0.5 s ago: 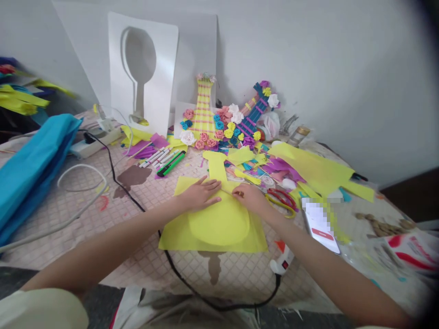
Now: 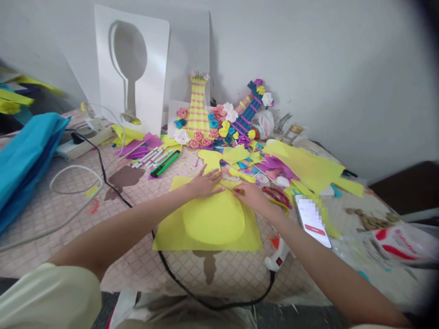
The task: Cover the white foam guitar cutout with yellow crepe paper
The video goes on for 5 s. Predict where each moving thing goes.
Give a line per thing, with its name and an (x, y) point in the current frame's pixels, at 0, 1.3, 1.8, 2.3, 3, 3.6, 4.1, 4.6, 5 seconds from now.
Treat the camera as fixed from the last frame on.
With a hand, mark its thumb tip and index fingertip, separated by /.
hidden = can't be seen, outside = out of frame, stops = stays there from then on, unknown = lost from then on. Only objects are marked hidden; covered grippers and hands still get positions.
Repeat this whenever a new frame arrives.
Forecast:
white and orange hot glue gun: (279, 253) (279, 253) (279, 253) (282, 245) (318, 233) (313, 242) (307, 246) stops
thin wooden stick: (228, 188) (247, 193) (190, 200) (158, 186) stops
left hand: (225, 188)/(226, 176) (192, 185)/(196, 184) (191, 219)/(198, 224) (147, 182)/(149, 173) (205, 182)/(206, 181) (209, 181)/(212, 184) (197, 187)/(199, 180) (206, 186)/(213, 184) (207, 187)/(215, 188)
right hand: (235, 193)/(233, 194) (251, 205)/(249, 207) (255, 252)/(249, 261) (273, 250)/(281, 273) (312, 222)/(319, 229) (307, 234)/(311, 237) (300, 239)/(304, 246) (294, 240)/(297, 250) (294, 238)/(297, 246)

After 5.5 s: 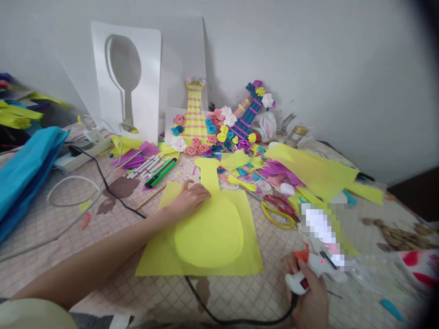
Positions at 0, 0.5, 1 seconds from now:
left hand: (204, 199)/(211, 200) (202, 198)/(210, 193) (180, 205)/(186, 197)

